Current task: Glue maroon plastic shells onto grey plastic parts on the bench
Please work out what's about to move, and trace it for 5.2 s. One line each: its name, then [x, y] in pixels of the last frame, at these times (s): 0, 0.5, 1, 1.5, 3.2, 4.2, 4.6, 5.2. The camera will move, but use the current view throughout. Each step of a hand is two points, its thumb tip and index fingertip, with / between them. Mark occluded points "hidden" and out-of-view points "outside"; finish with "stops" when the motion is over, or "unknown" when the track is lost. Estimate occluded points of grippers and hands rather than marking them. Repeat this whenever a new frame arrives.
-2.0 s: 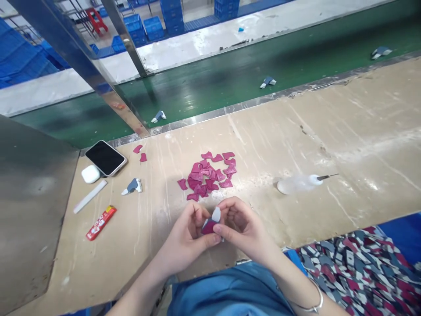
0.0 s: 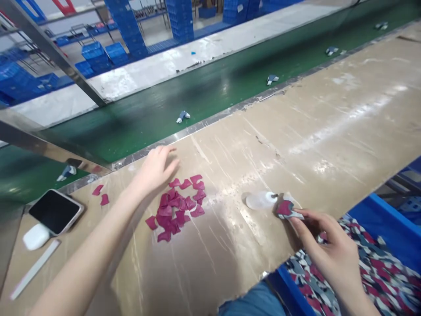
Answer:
translucent glue bottle with needle tip: [261, 200] [261, 200] [258, 198] [219, 242] [216, 290] [209, 279] [239, 200] [237, 203]
grey plastic part with maroon shell: [287, 209] [287, 191] stops
grey and white plastic part: [184, 116] [168, 116] [172, 292] [154, 294] [148, 288] [152, 288] stops
left hand: [177, 162]/[176, 153] [170, 118]/[168, 116] [174, 293]/[171, 290] [188, 276]/[172, 247] [185, 272]/[168, 242] [188, 274]/[172, 242] [187, 272]/[174, 243] [189, 271]/[173, 241]
right hand: [291, 218]/[292, 214] [294, 229]/[287, 228] [263, 188]/[238, 203] [208, 249]/[204, 235] [203, 309]/[194, 260] [194, 290]/[196, 257] [234, 192]/[232, 228] [200, 222]/[198, 224]

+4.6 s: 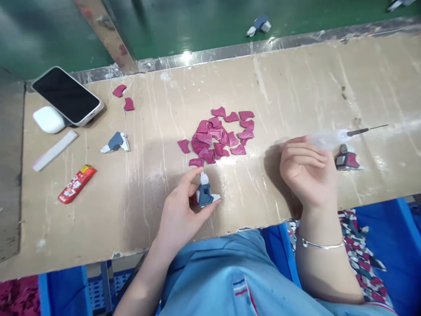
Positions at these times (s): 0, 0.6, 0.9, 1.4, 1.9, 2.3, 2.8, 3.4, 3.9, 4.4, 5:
grey and white plastic part: [206, 193] [205, 192] [206, 191] [203, 191] [202, 191] [201, 187] [202, 192] [206, 189] [216, 192] [217, 190] [217, 196]
maroon plastic shell: [238, 150] [241, 155] [217, 186] [207, 190] [206, 191] [200, 193] [198, 194] [203, 192] [212, 202] stops
left hand: [212, 198]/[204, 171] [213, 198]/[203, 169] [212, 197]/[203, 168] [207, 198]/[201, 169] [206, 199]/[200, 171] [212, 200]/[200, 169] [205, 197]/[199, 169] [208, 195]/[206, 163] [214, 203]/[207, 190] [215, 199]/[192, 194] [215, 198]/[196, 194]
right hand: [326, 129]/[277, 174] [242, 158]/[238, 160] [220, 188]/[213, 192] [218, 204]/[201, 201] [212, 204]/[200, 207] [215, 207]/[199, 205] [207, 207]/[213, 198] [210, 204]/[216, 179] [221, 197]/[212, 187] [221, 195]/[216, 185] [217, 204]/[206, 190]

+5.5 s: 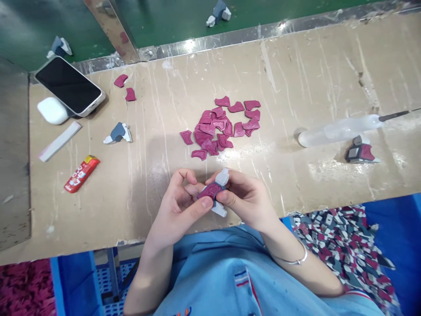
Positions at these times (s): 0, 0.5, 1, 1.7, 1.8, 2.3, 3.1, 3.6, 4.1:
grey and white plastic part: [215, 190] [218, 189] [212, 195] [212, 185] [211, 185] [208, 183] [326, 161] [331, 165] [331, 165]
maroon plastic shell: [210, 192] [213, 192] [208, 199] [210, 192] [210, 193] [206, 191] [333, 163] [338, 166] [338, 166]
left hand: [214, 197]/[192, 189] [215, 189]/[196, 191] [223, 205]/[193, 198] [223, 205]/[203, 181] [222, 205]/[203, 180] [214, 195]/[188, 190] [216, 50]/[217, 45] [240, 12]/outside [196, 180]/[195, 187]
right hand: [214, 194]/[204, 189] [218, 189]/[207, 188] [210, 196]/[214, 206] [206, 185]/[202, 183] [205, 185]/[200, 183] [203, 188]/[196, 182] [381, 170]/[343, 158] [356, 168]/[321, 172] [334, 127]/[314, 122]

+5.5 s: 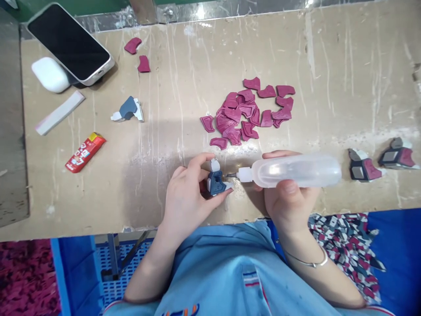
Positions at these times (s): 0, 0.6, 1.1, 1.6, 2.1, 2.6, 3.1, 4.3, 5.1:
translucent glue bottle with needle tip: [293, 171] [283, 187] [302, 185] [292, 180] [344, 151] [369, 131] stops
grey and white plastic part: [216, 180] [215, 181] [216, 180] [216, 181] [216, 182] [217, 181] [216, 181] [214, 176] [226, 185]
maroon plastic shell: [282, 114] [282, 114] [282, 114] [282, 114] [282, 114] [282, 114] [258, 161] [218, 175] [226, 186]
left hand: [227, 188]/[214, 159] [216, 190]/[214, 159] [224, 186]/[213, 159] [226, 188]/[214, 161] [221, 187]/[213, 160] [216, 185]/[209, 161] [220, 185]/[213, 159] [217, 188]/[208, 155] [230, 193]/[214, 159]
right hand: [279, 179]/[266, 158] [263, 199]/[251, 179] [277, 191]/[263, 169] [278, 189]/[268, 163] [387, 135]/[319, 143] [284, 136]/[281, 107] [251, 164]/[250, 149] [227, 191]/[210, 192] [232, 202]/[265, 193]

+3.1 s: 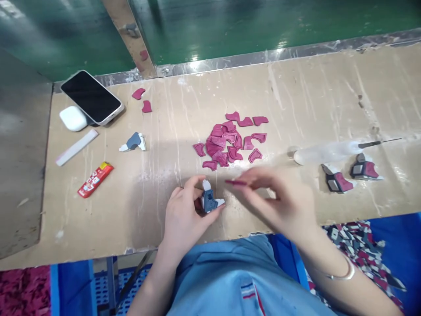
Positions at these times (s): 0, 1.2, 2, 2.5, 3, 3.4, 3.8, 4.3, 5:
grey and white plastic part: [209, 199] [206, 196] [215, 204] [223, 205] [227, 202] [227, 201] [231, 197] [235, 216] [239, 213]
maroon plastic shell: [237, 183] [210, 196] [211, 207] [223, 214] [224, 211] [225, 209] [230, 205] [232, 218] [234, 217]
left hand: [215, 202]/[207, 179] [212, 206]/[202, 176] [217, 211]/[206, 180] [222, 217]/[228, 184] [224, 210]/[207, 202] [221, 211]/[211, 207] [236, 215]/[214, 198] [245, 229]/[211, 215] [237, 218]/[218, 209]
right hand: [236, 184]/[232, 172] [219, 209]/[204, 211] [222, 218]/[240, 210] [219, 213]/[231, 181] [232, 208]/[245, 192] [230, 206]/[240, 187] [239, 199]/[244, 185] [264, 201]/[229, 193] [249, 204]/[224, 183]

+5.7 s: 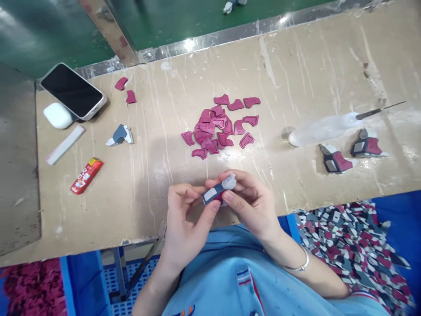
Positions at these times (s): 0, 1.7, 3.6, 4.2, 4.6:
translucent glue bottle with needle tip: [322, 129] [322, 129] [287, 201] [277, 193] [295, 167]
grey and white plastic part: [218, 190] [332, 163] stops
grey and white plastic part: [234, 4] [207, 128] [201, 191] stops
maroon plastic shell: [216, 198] hidden [328, 167] stops
left hand: [218, 200]/[190, 200] [182, 154]/[168, 152] [213, 201]/[200, 190] stops
right hand: [220, 192]/[211, 180] [420, 139]/[294, 129] [240, 217]/[236, 188] [244, 205]/[236, 177] unknown

